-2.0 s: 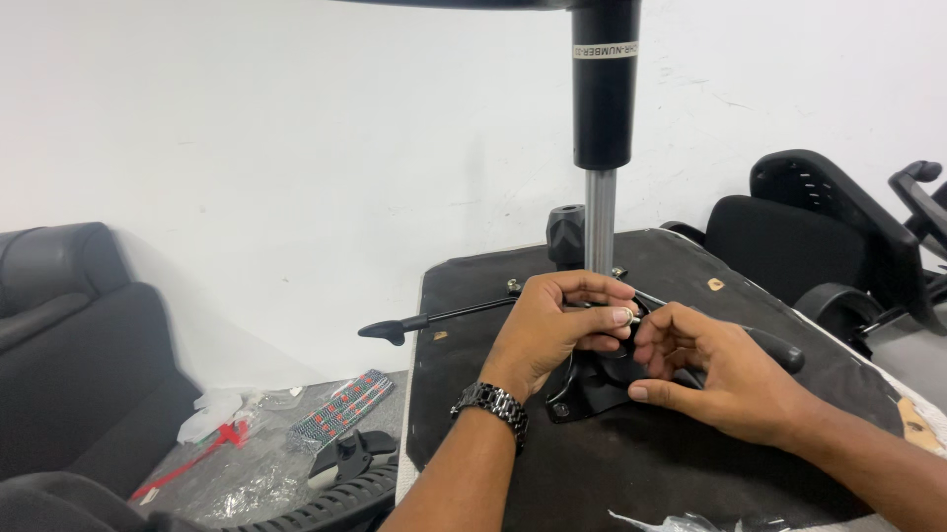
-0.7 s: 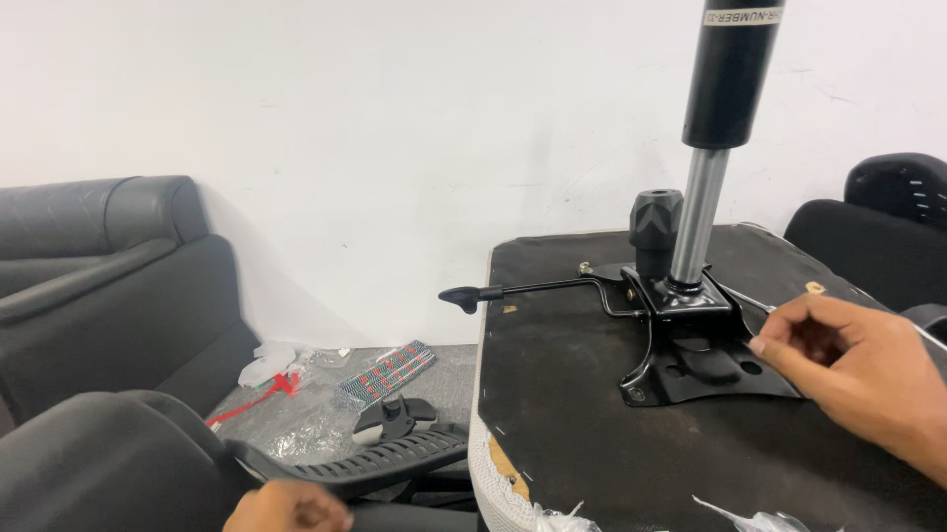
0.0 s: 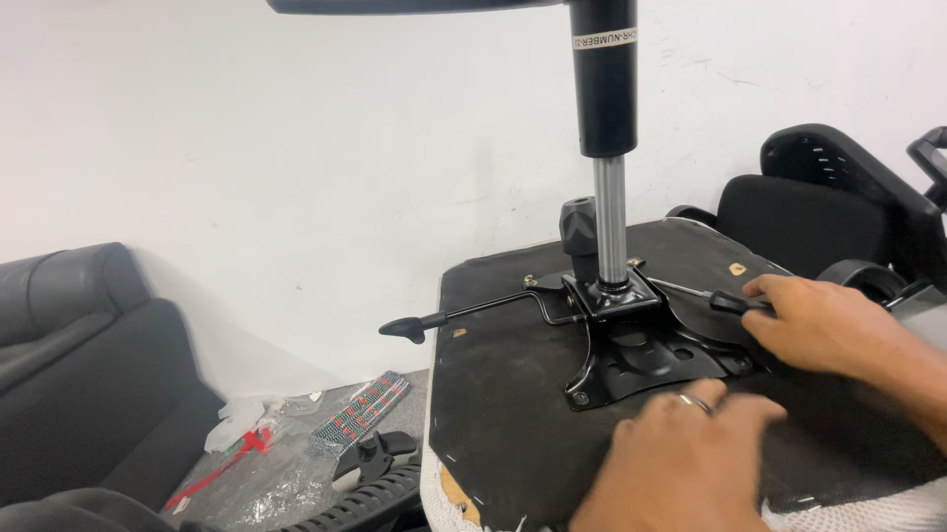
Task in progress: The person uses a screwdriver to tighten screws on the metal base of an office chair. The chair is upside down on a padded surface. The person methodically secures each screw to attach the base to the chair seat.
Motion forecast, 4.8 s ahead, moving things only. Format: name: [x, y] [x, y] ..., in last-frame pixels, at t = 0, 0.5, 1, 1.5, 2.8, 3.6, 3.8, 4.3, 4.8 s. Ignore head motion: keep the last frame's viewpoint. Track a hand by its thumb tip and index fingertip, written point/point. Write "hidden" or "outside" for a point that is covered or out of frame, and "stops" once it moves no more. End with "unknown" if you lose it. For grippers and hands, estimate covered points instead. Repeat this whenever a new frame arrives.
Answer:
black-handled screwdriver: [722, 300] [764, 278] [795, 271] [757, 353] [768, 259] [774, 426] [807, 327] [750, 237] [785, 282]
office chair with white-edged seat: [616, 300] [632, 290] [616, 290] [587, 310] [583, 304] [573, 296] stops
left hand: [787, 478]/[761, 408] [703, 462]/[702, 422] [590, 491]/[612, 415] [417, 508]/[491, 390] [619, 481]/[618, 423] [397, 463]/[450, 375] [398, 435]/[442, 373] [469, 404]/[373, 390] [435, 360]/[352, 354]
right hand: [757, 320]/[757, 292] [785, 300]/[801, 294] [791, 315]/[787, 310] [774, 408]/[786, 377] [776, 295]/[797, 292] [806, 472]/[817, 432] [836, 381]/[852, 374] [755, 263]/[753, 264] [803, 320]/[806, 320]

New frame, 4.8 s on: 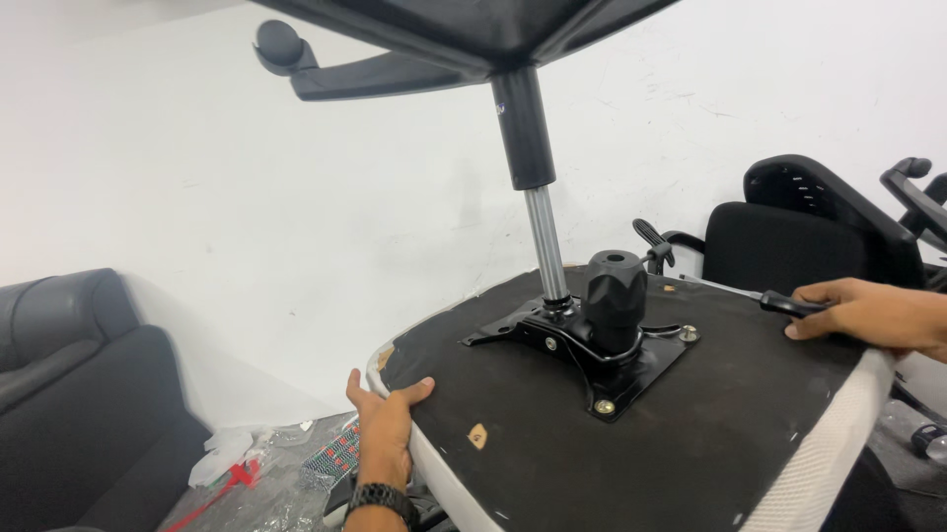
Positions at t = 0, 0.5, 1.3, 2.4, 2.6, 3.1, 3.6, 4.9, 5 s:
black-handled screwdriver: [767, 299] [839, 431] [834, 415] [587, 344] [577, 337] [550, 347] [552, 341] stops
office chair with white-edged seat: [561, 321] [570, 339] [586, 344] [554, 335] stops
brass screw: [604, 406] [604, 406] [604, 406] [510, 457] [506, 456] [500, 456] stops
left hand: [431, 382]/[354, 377] [446, 365]/[405, 365] [463, 388]/[406, 369] [553, 475]/[556, 438] [547, 480]/[546, 441] [558, 462]/[544, 460] [556, 452]/[562, 442] [561, 435]/[563, 432] [562, 435]/[564, 434]
right hand: [792, 334]/[797, 334] [859, 464]/[858, 434] [851, 460]/[861, 438] [581, 354]/[582, 293] [579, 351]/[576, 296] [540, 348]/[528, 282] [527, 327]/[525, 276] [537, 305]/[521, 272] [540, 312]/[522, 257]

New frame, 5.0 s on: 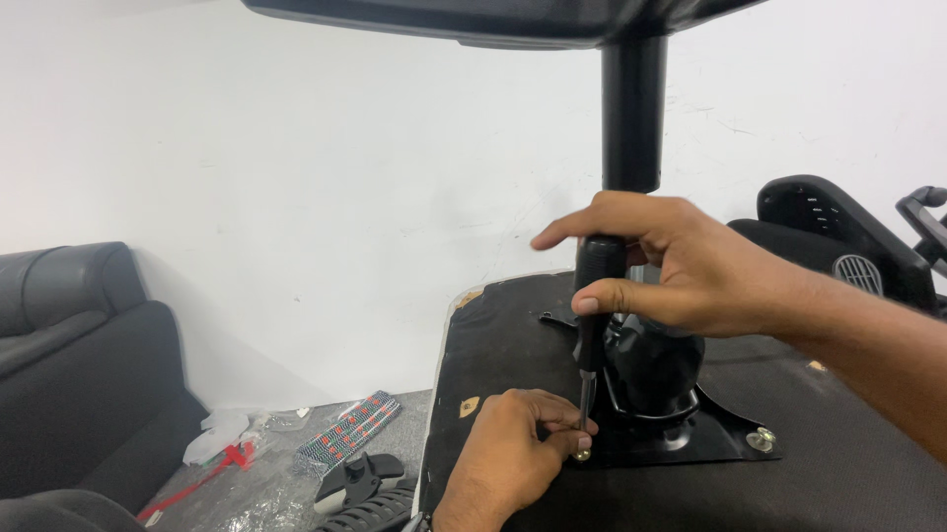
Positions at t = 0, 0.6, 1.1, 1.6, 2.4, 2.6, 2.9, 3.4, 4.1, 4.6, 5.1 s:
left hand: [585, 440]/[586, 439] [584, 455]/[578, 446] stops
right hand: [581, 312]/[562, 256] [600, 298]/[575, 254] [598, 299]/[582, 249] [603, 294]/[574, 260] [597, 298]/[580, 281] [582, 302]/[572, 265] [586, 300]/[561, 263] [594, 285]/[572, 258] [589, 285]/[577, 250] [580, 281]/[595, 266] [594, 282]/[583, 248]

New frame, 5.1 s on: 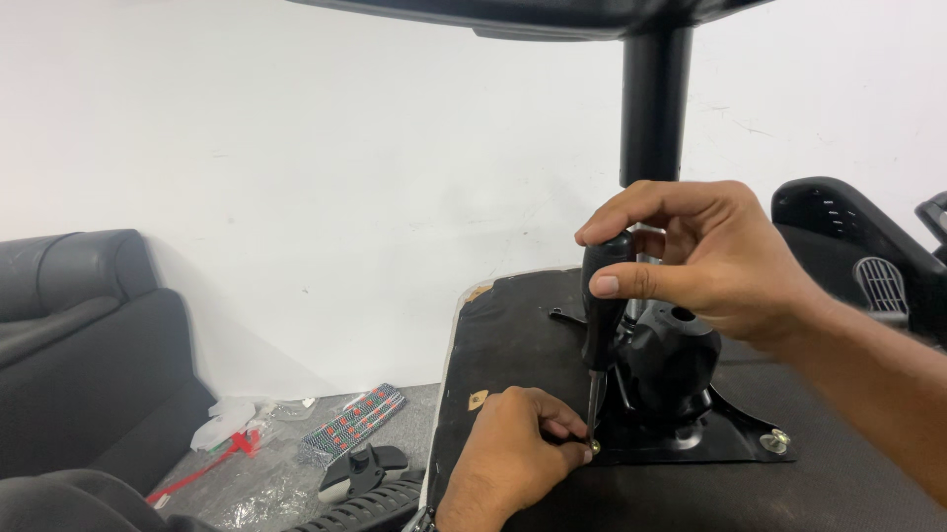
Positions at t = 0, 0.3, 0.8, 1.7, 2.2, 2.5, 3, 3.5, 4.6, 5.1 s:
black-handled screwdriver: [599, 334] [597, 333] [598, 335] [586, 333] [584, 337] [580, 340] stops
right hand: [604, 281]/[594, 246] [614, 279]/[617, 257] [608, 276]/[575, 240] [599, 285]/[567, 235] [601, 284]/[562, 242] [586, 290]/[557, 250] [590, 283]/[563, 247] [576, 295]/[556, 263] [576, 294]/[538, 240] [594, 279]/[554, 234]

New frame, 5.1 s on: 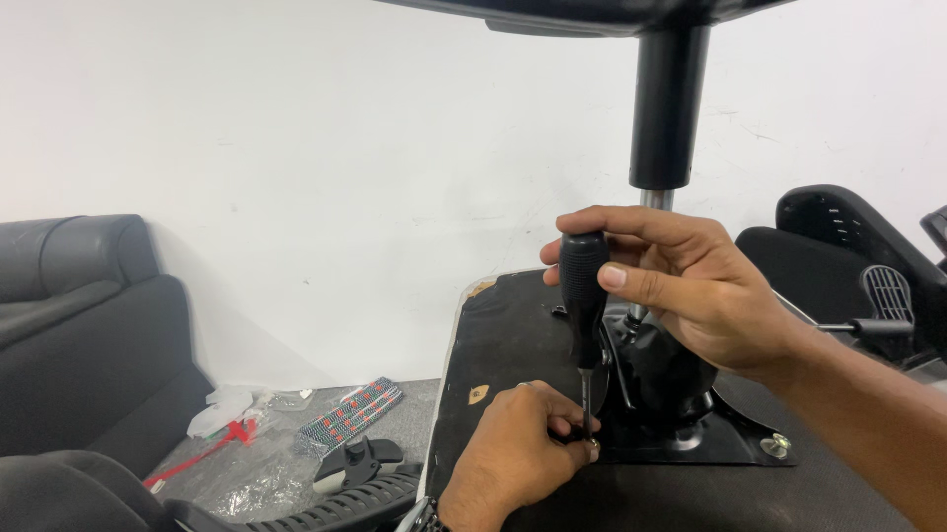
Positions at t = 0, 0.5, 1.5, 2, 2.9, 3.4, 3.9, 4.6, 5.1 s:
black-handled screwdriver: [584, 334] [590, 333] [579, 338] [579, 339] [578, 339] [593, 333] [588, 331] [602, 328] [603, 326]
right hand: [607, 276]/[567, 230] [596, 282]/[569, 231] [581, 295]/[554, 247] [577, 298]/[549, 251] [583, 297]/[551, 247] [585, 288]/[575, 229] [598, 272]/[579, 222] [616, 265]/[590, 229] [611, 261]/[588, 220]

